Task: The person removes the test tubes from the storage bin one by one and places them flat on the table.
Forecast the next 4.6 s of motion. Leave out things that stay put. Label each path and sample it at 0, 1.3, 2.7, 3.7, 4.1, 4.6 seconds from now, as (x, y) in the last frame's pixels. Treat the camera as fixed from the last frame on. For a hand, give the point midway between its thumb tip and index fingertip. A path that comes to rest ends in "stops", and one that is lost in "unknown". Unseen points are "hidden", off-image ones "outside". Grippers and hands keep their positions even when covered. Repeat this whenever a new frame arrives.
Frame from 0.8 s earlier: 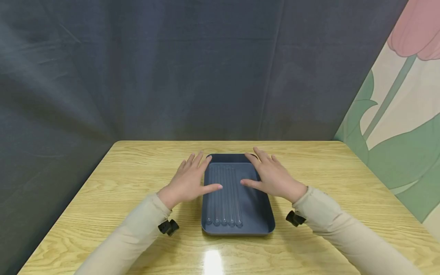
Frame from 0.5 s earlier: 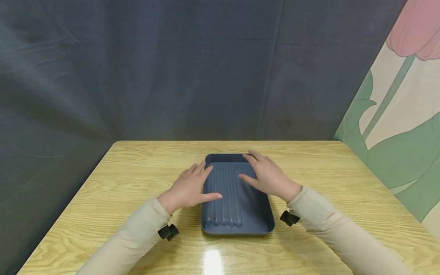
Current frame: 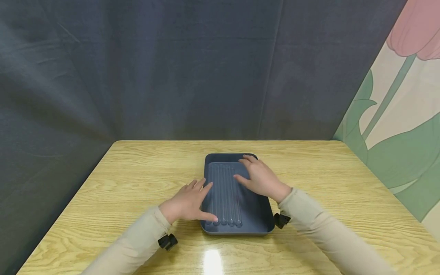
right hand: (241, 169) (238, 173) (239, 183) (240, 188) stops

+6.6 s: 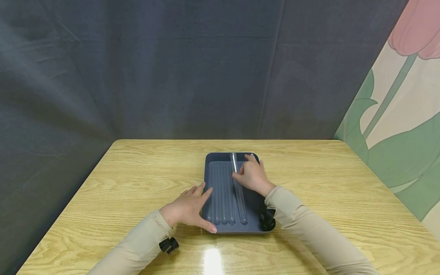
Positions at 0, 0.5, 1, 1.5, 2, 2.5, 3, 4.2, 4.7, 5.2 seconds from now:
clear glass test tube: (239, 188) (239, 186) (241, 184) (243, 181) (245, 180) (248, 178) (251, 177) (262, 174) (267, 174) (271, 175)
right hand: (242, 179) (244, 177) (245, 174) (247, 172) (249, 171) (252, 169) (256, 167) (267, 164) (273, 163) (276, 165)

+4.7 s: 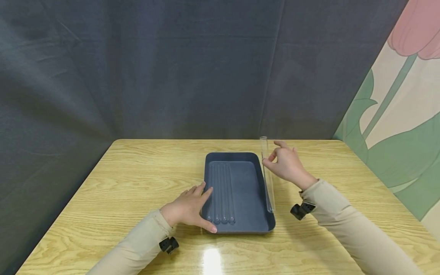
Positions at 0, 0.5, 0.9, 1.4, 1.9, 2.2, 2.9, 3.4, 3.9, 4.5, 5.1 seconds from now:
clear glass test tube: (267, 174) (271, 176) (273, 177) (273, 179) (273, 182) (273, 183) (273, 185) (273, 187) (273, 189) (273, 191) (273, 194)
right hand: (273, 164) (276, 165) (278, 166) (278, 169) (278, 172) (278, 173) (277, 174) (276, 175) (276, 177) (275, 181) (275, 183)

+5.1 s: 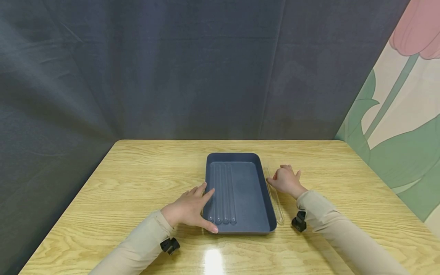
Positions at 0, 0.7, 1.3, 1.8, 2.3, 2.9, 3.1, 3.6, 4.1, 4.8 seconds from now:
right hand: (276, 183) (276, 184) (276, 184) (276, 184) (277, 184) (278, 183) (278, 182) (277, 175) (274, 169) (268, 166)

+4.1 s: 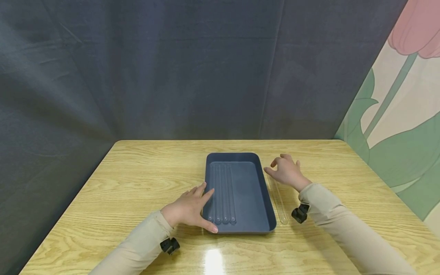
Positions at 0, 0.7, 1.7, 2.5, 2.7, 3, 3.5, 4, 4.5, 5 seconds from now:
right hand: (274, 168) (268, 166) (254, 166) (244, 167) (242, 168) (240, 172) (239, 177) (237, 183) (236, 188) (236, 190)

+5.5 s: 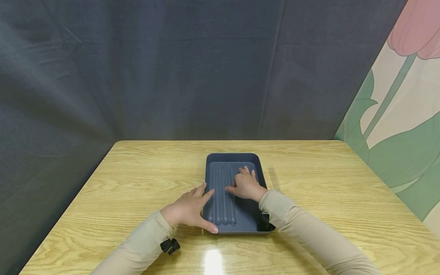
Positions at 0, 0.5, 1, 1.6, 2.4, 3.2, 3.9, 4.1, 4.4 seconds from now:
clear glass test tube: (231, 196) (231, 195) (231, 196) (233, 193) (233, 189) (235, 186) (236, 184) stops
right hand: (236, 192) (237, 192) (237, 192) (238, 191) (238, 187) (240, 185) (241, 183) stops

